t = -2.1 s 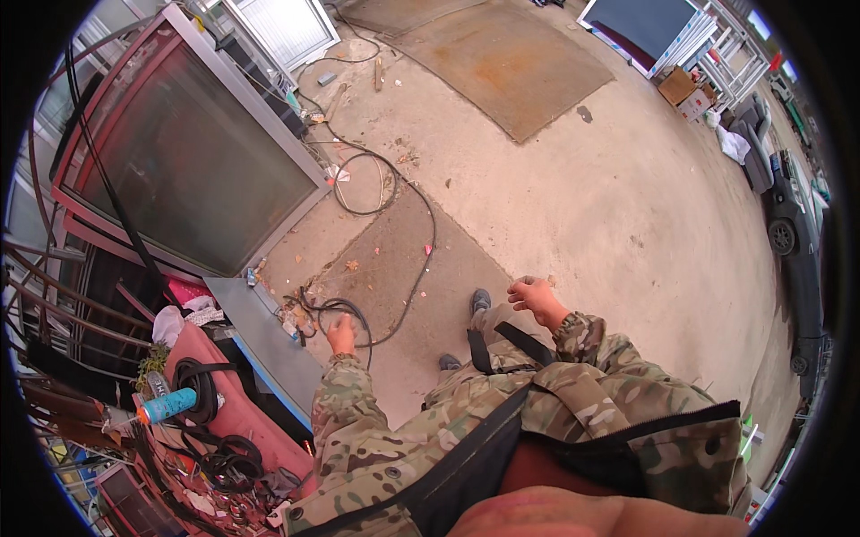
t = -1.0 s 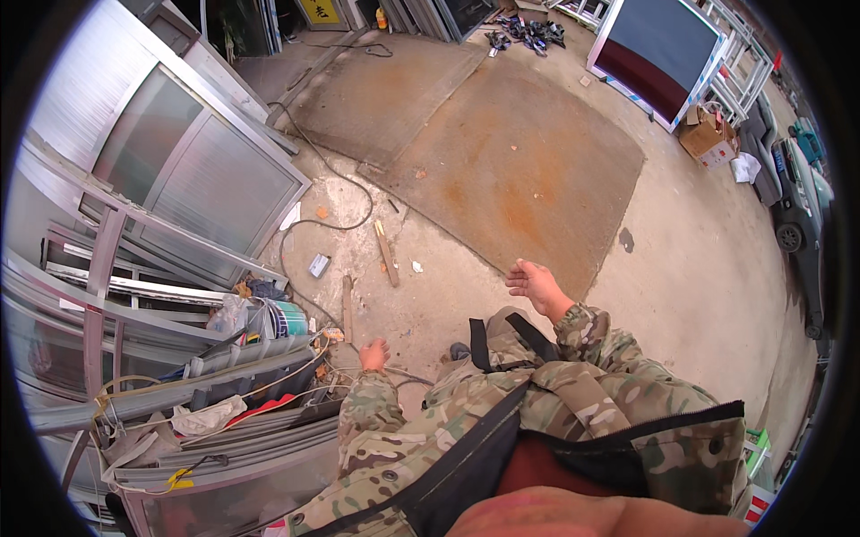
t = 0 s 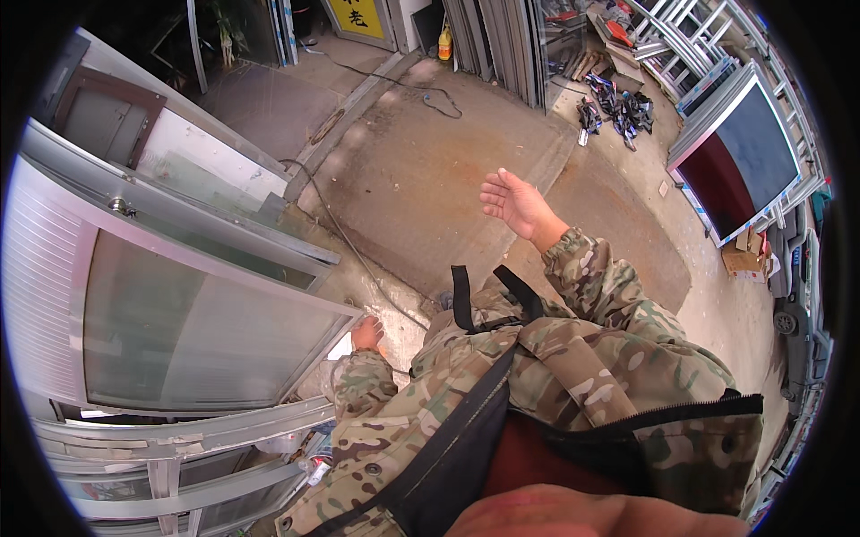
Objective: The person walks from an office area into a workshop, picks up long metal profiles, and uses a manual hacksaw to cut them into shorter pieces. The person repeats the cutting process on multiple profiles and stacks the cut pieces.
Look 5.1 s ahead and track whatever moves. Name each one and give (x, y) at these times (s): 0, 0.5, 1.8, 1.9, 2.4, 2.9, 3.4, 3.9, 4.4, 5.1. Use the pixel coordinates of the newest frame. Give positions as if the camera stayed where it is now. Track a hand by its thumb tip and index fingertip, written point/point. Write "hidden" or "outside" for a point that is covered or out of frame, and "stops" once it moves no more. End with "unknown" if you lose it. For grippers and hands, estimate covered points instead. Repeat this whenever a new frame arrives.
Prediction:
left hand: (372, 317)/(373, 316) (317, 242)/(321, 244) (246, 89)/(248, 89) (245, 88)/(247, 88) (195, 83)/(197, 86) (177, 107)/(181, 107) (135, 137)/(140, 134) (133, 138)/(139, 136) (119, 152)/(125, 152) (114, 172)/(119, 172)
right hand: (508, 172)/(488, 181) (462, 101)/(460, 105) (273, 6)/(275, 9) (269, 8)/(272, 10) (259, 28)/(261, 27) (188, 55)/(191, 54) (167, 75)/(168, 73) (146, 90)/(148, 89) (126, 109)/(129, 108) (119, 122)/(121, 120)

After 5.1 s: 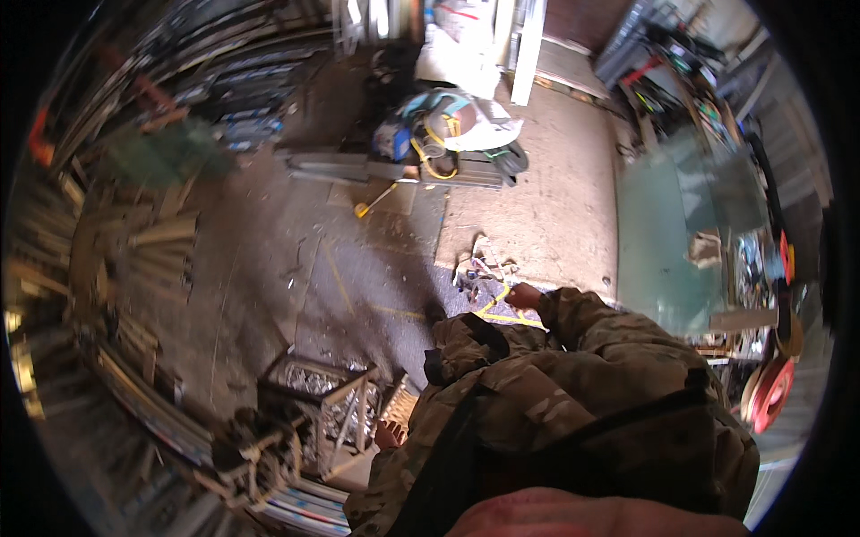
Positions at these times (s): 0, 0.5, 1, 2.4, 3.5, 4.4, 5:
long silver aluminium profile: hidden hidden hidden hidden outside outside (504, 9)
left hand: (376, 419)/(384, 419) (332, 318)/(339, 325) (379, 213)/(379, 229) (479, 84)/(484, 97) (550, 113)/(552, 124) (604, 163)/(596, 168) (582, 199)/(562, 205)
right hand: (505, 300)/(512, 306) (512, 266)/(514, 272) (559, 318)/(558, 324) (591, 74)/(594, 79) outside outside outside/(500, 13)

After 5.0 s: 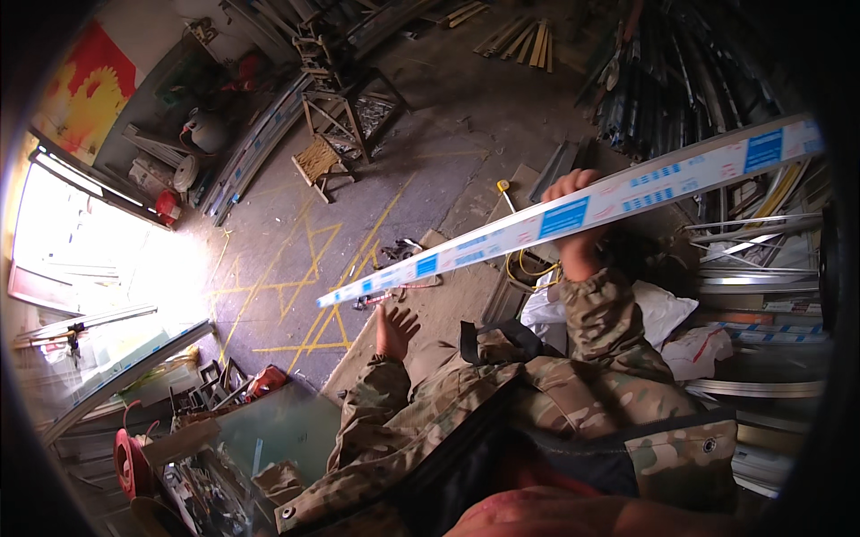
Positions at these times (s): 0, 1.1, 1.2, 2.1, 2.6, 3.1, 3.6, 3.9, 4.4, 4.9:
long silver aluminium profile: (591, 205) (389, 67) (389, 72) (369, 102) (366, 144) (354, 135) (355, 130) (352, 127) stops
long black lever handle of the metal cutter: hidden hidden hidden (381, 10) (376, 40) outside outside (391, 1) (409, 33) (404, 41)
left hand: (380, 306)/(398, 307) (285, 239)/(295, 236) (287, 232)/(295, 230) (315, 130)/(328, 137) (323, 173)/(335, 173) (322, 160)/(334, 162) (323, 155)/(337, 156) (321, 152)/(332, 155) stops
right hand: (608, 183)/(580, 193) (386, 24)/(385, 27) (388, 27)/(386, 31) (393, 80)/(396, 92) (388, 7)/(385, 4) outside outside outside (427, 11)/(431, 6) (419, 23)/(424, 18)

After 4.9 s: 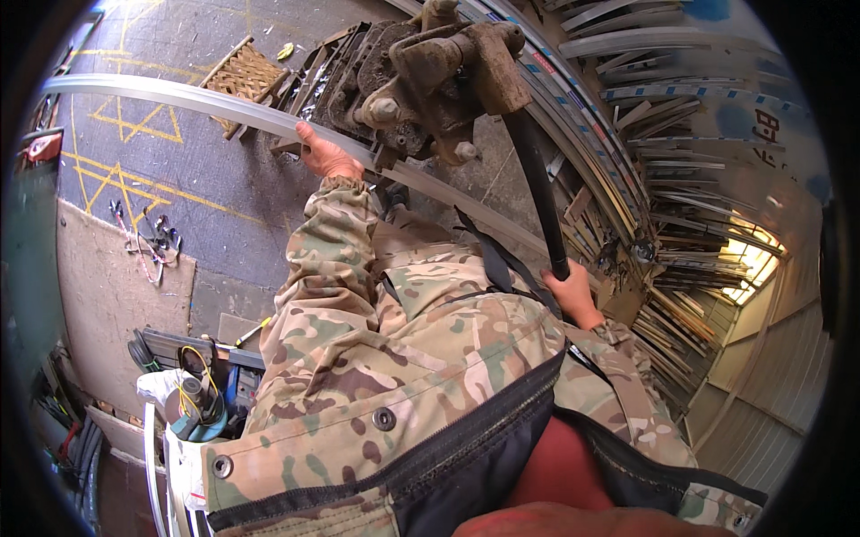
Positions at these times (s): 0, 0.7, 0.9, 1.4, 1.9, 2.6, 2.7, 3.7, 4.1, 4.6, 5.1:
long silver aluminium profile: (365, 156) (349, 163) (337, 181) (295, 162) (380, 184) (473, 196) (472, 195) (470, 190) (460, 181) (464, 178) (461, 186)
long black lever handle of the metal cutter: (539, 185) (646, 116) (589, 89) (566, 99) (566, 99) (566, 99) (566, 99) (566, 99) (584, 92) (643, 81) (567, 140)
left hand: (299, 125)/(312, 132) (305, 140)/(312, 143) (297, 156)/(303, 161) (318, 147)/(326, 158) (187, 136)/(204, 141) (248, 119)/(262, 127) (255, 118)/(269, 126) (280, 102)/(295, 106) (289, 96)/(302, 101) (291, 97)/(300, 106) (281, 105)/(294, 111)
right hand: (548, 274)/(558, 275) (706, 174)/(713, 164) (642, 139)/(647, 122) (436, 205)/(421, 178) (540, 239)/(539, 226) (532, 230)/(540, 226) (529, 229)/(538, 224) (602, 142)/(611, 120) (652, 172)/(657, 168) (744, 191)/(749, 183) (626, 256)/(635, 252)

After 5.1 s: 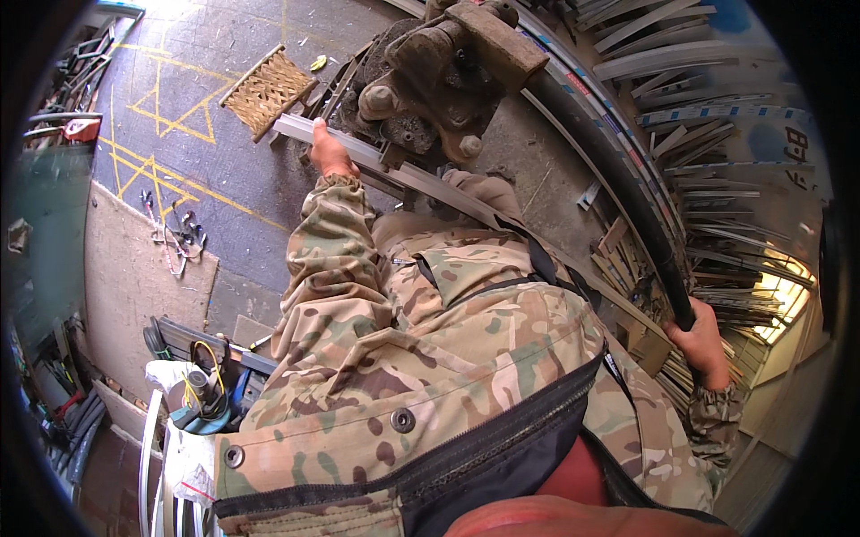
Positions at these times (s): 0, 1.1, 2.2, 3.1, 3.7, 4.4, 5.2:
long silver aluminium profile: (504, 226) (509, 223) (386, 205) (403, 189) (387, 174) (371, 167) (292, 123)
long black lever handle of the metal cutter: (625, 188) (681, 96) (629, 140) stops
left hand: (315, 119)/(330, 125) (312, 130)/(331, 129) (326, 179)/(340, 182) (272, 138)/(287, 139) (301, 131)/(308, 138) (285, 126)/(272, 135) (263, 104)/(242, 115)
right hand: (671, 327)/(680, 322) (772, 181)/(773, 163) (447, 227)/(445, 215) (528, 245)/(530, 237) (552, 256)/(556, 247) (506, 239)/(510, 226) (455, 208)/(461, 198)

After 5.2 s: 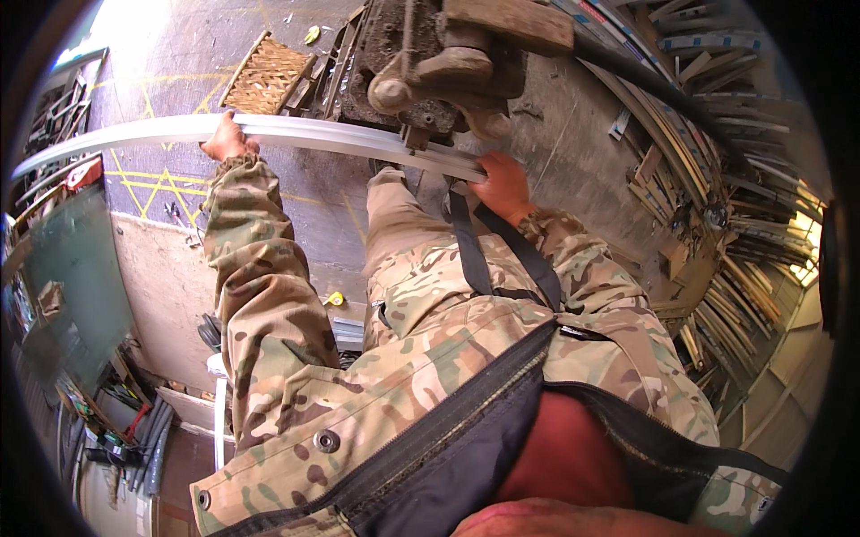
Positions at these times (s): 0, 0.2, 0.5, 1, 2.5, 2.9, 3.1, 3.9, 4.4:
long silver aluminium profile: (262, 128) (255, 126) (256, 132) (256, 144) (273, 142) (275, 141) (281, 141) (287, 147) (356, 168)
long black lever handle of the metal cutter: (672, 97) (672, 97) (672, 97) (672, 97) (689, 184) (644, 193) (651, 190) (734, 131) (656, 141)
left hand: (233, 112)/(218, 127) (236, 109)/(220, 124) (238, 115)/(221, 131) (233, 126)/(219, 143) (240, 128)/(226, 145) (240, 127)/(228, 142) (241, 124)/(228, 140) (286, 134)/(269, 145) (363, 159)/(346, 167)
right hand: (473, 179)/(479, 167) (479, 181)/(486, 166) (481, 186)/(487, 171) (515, 189)/(509, 172) (718, 266)/(728, 262) (654, 268)/(664, 267) (663, 273)/(671, 265) (789, 202)/(793, 186) (604, 215)/(617, 188)

